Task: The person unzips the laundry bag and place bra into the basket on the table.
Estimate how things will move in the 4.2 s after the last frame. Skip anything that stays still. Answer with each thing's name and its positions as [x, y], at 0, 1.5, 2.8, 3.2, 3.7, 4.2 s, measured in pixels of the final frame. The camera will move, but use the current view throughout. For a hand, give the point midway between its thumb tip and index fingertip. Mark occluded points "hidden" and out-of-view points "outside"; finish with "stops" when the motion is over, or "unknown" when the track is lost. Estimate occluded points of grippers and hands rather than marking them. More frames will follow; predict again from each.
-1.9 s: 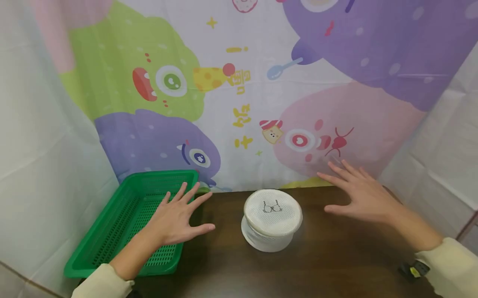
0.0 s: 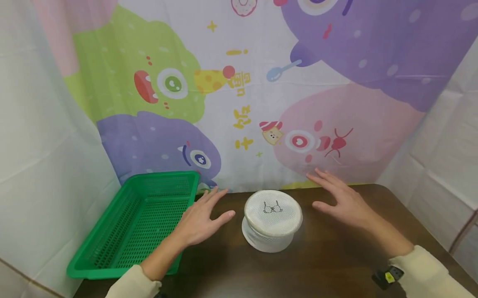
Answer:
left hand: [230, 198] [237, 195] [241, 203] [243, 203] [247, 207] [247, 210]
right hand: [303, 188] [301, 187] [295, 194] [290, 197] [286, 203] [284, 203]

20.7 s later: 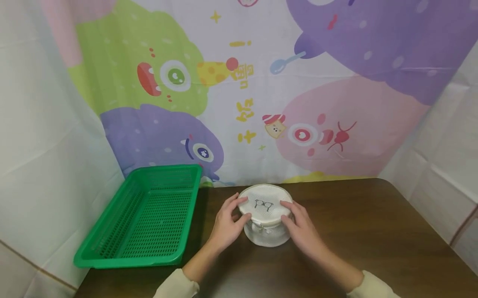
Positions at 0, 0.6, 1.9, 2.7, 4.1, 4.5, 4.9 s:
left hand: [247, 204] [245, 208] [244, 208] [238, 206] [248, 213] [251, 215] [253, 217]
right hand: [276, 206] [277, 203] [278, 202] [282, 199] [279, 222] [275, 229] [273, 230]

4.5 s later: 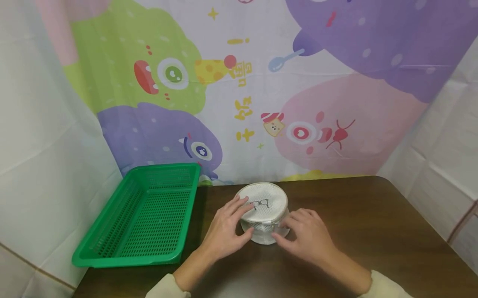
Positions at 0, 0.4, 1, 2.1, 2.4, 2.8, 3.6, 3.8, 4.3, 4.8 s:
left hand: [250, 214] [251, 216] [252, 219] [252, 220] [252, 221] [249, 220] [258, 225] stops

